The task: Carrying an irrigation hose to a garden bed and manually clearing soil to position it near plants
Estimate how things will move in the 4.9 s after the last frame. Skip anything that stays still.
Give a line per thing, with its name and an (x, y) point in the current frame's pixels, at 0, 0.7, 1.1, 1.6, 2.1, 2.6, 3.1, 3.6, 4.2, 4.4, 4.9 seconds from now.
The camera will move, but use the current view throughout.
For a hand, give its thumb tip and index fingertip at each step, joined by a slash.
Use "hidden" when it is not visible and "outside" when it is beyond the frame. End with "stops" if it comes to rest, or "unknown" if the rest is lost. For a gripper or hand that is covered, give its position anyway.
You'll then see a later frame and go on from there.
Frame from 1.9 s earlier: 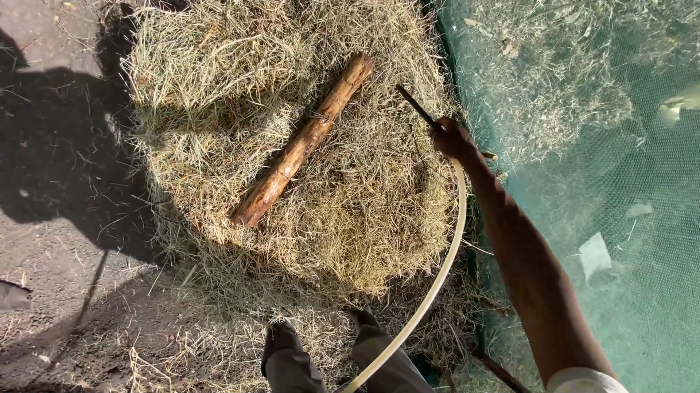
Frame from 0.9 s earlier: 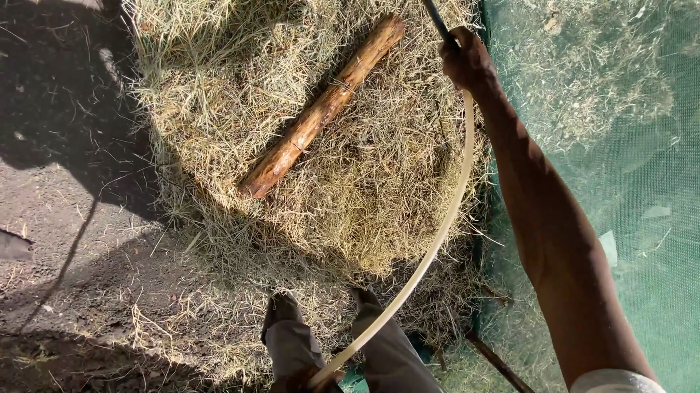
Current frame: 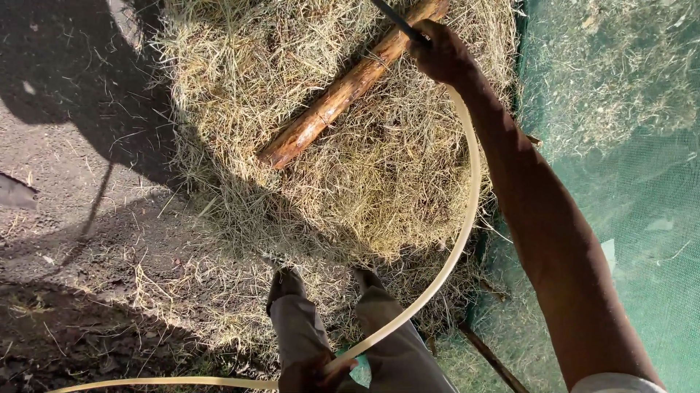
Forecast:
translucent hose with black nozzle: (457, 251) (485, 287) (493, 300) (491, 294) (516, 327) (531, 388) (503, 363) (486, 380) (464, 380) (458, 382) (423, 381)
left hand: (336, 321)/(320, 340) (345, 381)/(356, 378) (354, 392)/outside outside/(346, 386) outside outside outside outside outside outside outside
right hand: (421, 37)/(420, 44) (505, 110)/(503, 113) (521, 143)/(519, 149) (546, 136)/(543, 144) (548, 177)/(551, 186) (537, 225)/(542, 234) (501, 172)/(502, 174) (451, 191)/(448, 185) (394, 221)/(394, 213) (384, 228)/(384, 223) (319, 247)/(319, 242)

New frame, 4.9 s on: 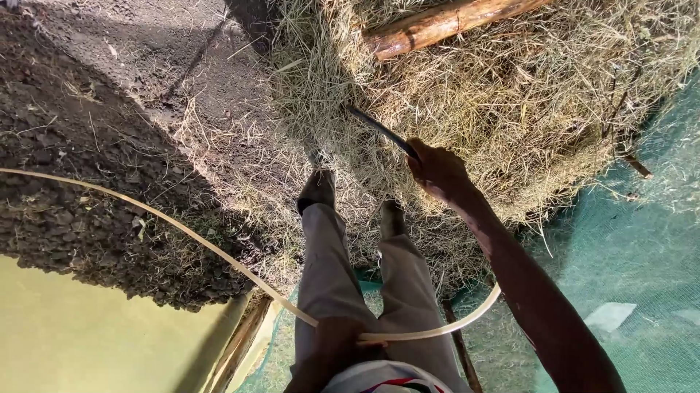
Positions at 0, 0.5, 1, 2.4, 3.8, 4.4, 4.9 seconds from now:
translucent hose with black nozzle: (448, 329) (443, 320) (475, 327) (481, 313) (466, 243) (456, 230) (436, 217)
left hand: (378, 344)/(360, 342) (385, 347)/(356, 348) (379, 349)/(350, 346) (379, 351)/(349, 346) (357, 313)/(336, 319) (345, 304)/(335, 312) (331, 301)/(328, 311)
right hand: (407, 159)/(408, 155) (397, 145)/(396, 138) (444, 159)/(445, 155) (502, 125)/(505, 122) (509, 39)/(511, 35) (483, 24)/(485, 21) outside

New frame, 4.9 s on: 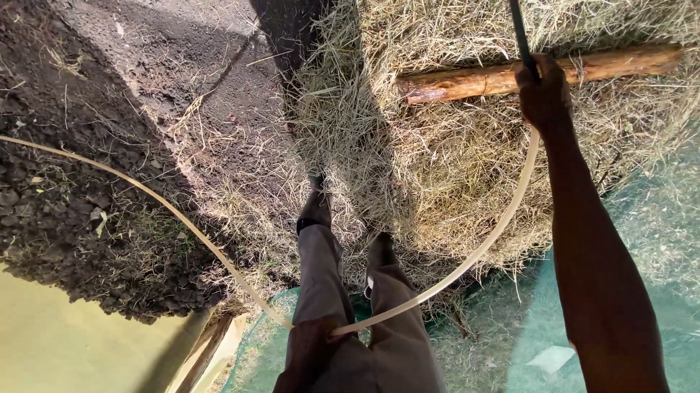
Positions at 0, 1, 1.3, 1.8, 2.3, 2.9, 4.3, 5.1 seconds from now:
translucent hose with black nozzle: (468, 263) (471, 252) (476, 286) (443, 369) outside outside outside outside
left hand: (341, 330)/(337, 341) (352, 317)/(325, 332) (353, 330)/(326, 345) (336, 357)/(320, 369) (359, 372)/(337, 385) (373, 388)/outside (365, 378)/(343, 391) (374, 382)/(352, 386)
right hand: (524, 68)/(525, 63) (492, 48)/(493, 53) (461, 91)/(461, 87) (411, 185)/(405, 181) (433, 231)/(435, 233) (476, 257)/(484, 253) (534, 317)/(538, 319) (566, 309)/(564, 318)

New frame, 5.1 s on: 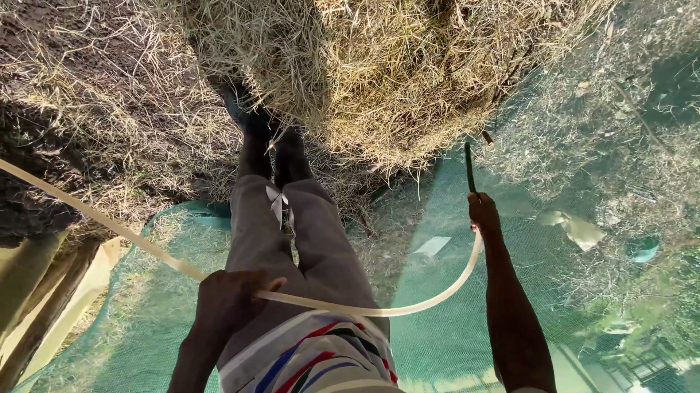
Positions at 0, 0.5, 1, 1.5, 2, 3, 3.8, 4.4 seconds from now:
translucent hose with black nozzle: (396, 312) (406, 298) (413, 291) (410, 290) (404, 287) (414, 261) (438, 224) (437, 198)
left hand: (283, 285)/(257, 294) (292, 281)/(266, 290) (294, 276)/(273, 284) (295, 275)/(274, 280) (294, 274)/(272, 284) (294, 274)/(278, 280) (309, 257)/(284, 270) (309, 252)/(284, 266)
right hand: (470, 195)/(466, 204) (488, 170)/(482, 175) (480, 148)/(475, 154) (459, 125)/(456, 125) (436, 119)/(433, 117) (463, 93)/(460, 97) (507, 13)/(500, 19) outside

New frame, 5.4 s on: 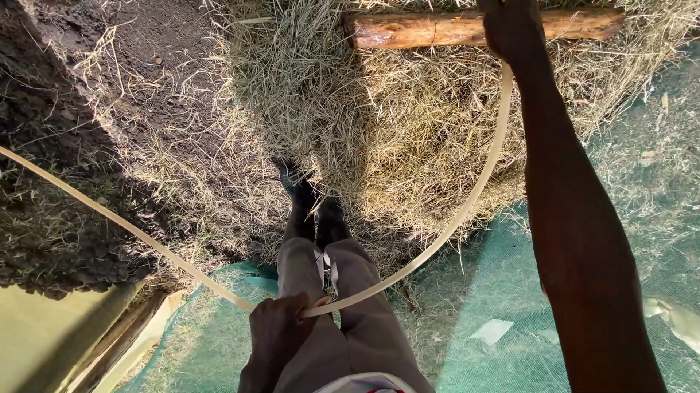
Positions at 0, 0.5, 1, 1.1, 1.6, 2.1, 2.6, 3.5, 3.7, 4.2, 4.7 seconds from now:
translucent hose with black nozzle: (447, 233) (448, 222) (447, 232) (440, 241) (410, 301) (422, 332) (436, 353) (479, 315) (490, 294) (517, 264) (516, 246)
left hand: (329, 303)/(296, 321) (327, 303)/(292, 323) (325, 305)/(292, 325) (327, 309)/(297, 327) (314, 325)/(290, 343) (320, 330)/(297, 344) (315, 329)/(291, 341) (350, 314)/(335, 319) (356, 299)/(323, 317) (370, 276)/(336, 294) (363, 276)/(331, 295)

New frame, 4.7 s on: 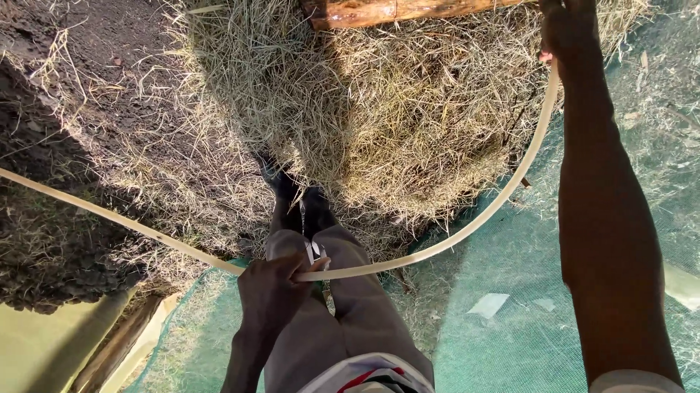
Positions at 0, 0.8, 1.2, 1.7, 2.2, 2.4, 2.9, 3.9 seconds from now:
translucent hose with black nozzle: (480, 221) (459, 192) (454, 193) (459, 243) (454, 254) (453, 260) (449, 296) (412, 373)
left hand: (327, 264)/(295, 286) (318, 273)/(284, 296) (314, 277)/(284, 298) (318, 285)/(288, 303) (317, 286)/(288, 303) (315, 288)/(281, 307) (315, 293)/(282, 308) (302, 315)/(271, 328)
right hand: outside outside outside (514, 39)/(509, 45) (513, 55)/(507, 62) (513, 73)/(506, 76) (519, 141)/(514, 148) (487, 249)/(481, 253)

